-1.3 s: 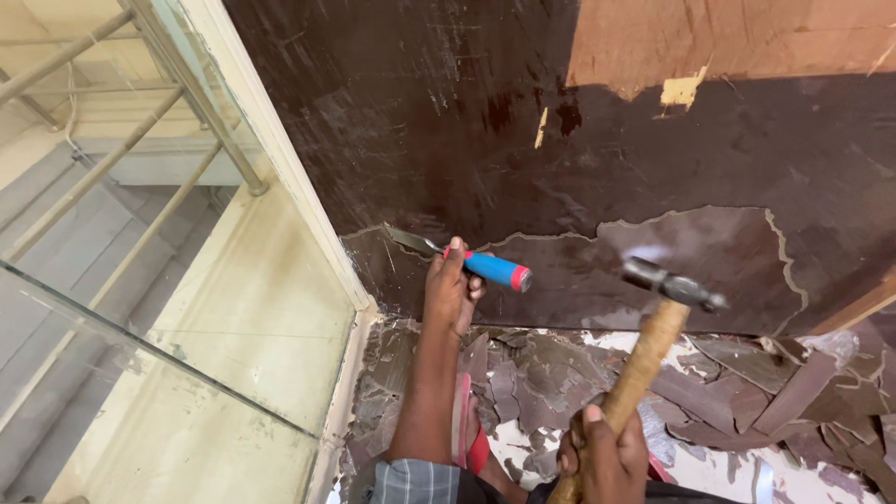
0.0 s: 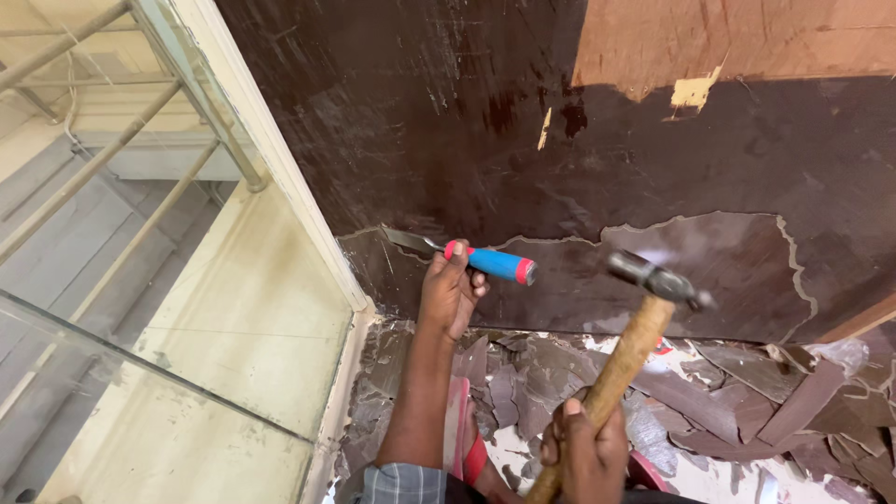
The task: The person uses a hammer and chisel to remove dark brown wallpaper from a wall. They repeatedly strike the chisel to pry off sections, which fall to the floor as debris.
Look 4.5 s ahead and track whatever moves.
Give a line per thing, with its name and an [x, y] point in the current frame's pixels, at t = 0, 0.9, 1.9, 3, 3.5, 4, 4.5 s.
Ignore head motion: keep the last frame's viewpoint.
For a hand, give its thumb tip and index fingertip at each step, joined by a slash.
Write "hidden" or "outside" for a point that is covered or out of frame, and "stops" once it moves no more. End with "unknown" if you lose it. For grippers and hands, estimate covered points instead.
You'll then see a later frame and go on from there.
chisel with blue and red handle: [466, 256] [454, 259] [472, 258] [455, 257] [446, 258] [430, 257] [428, 258]
ball-peen hammer with wooden handle: [630, 353] [625, 352] [632, 361] [567, 356] [574, 358] [524, 356] [526, 354]
left hand: [456, 245]/[463, 247] [440, 246]/[449, 245] [457, 247]/[471, 247] [441, 249]/[453, 250] [432, 250]/[444, 249] [417, 248]/[427, 250] [413, 248]/[422, 249]
right hand: [574, 403]/[575, 404] [588, 412]/[587, 414] [598, 421]/[597, 424] [545, 408]/[548, 408] [538, 406]/[539, 411] [504, 408]/[511, 410] [501, 397]/[507, 405]

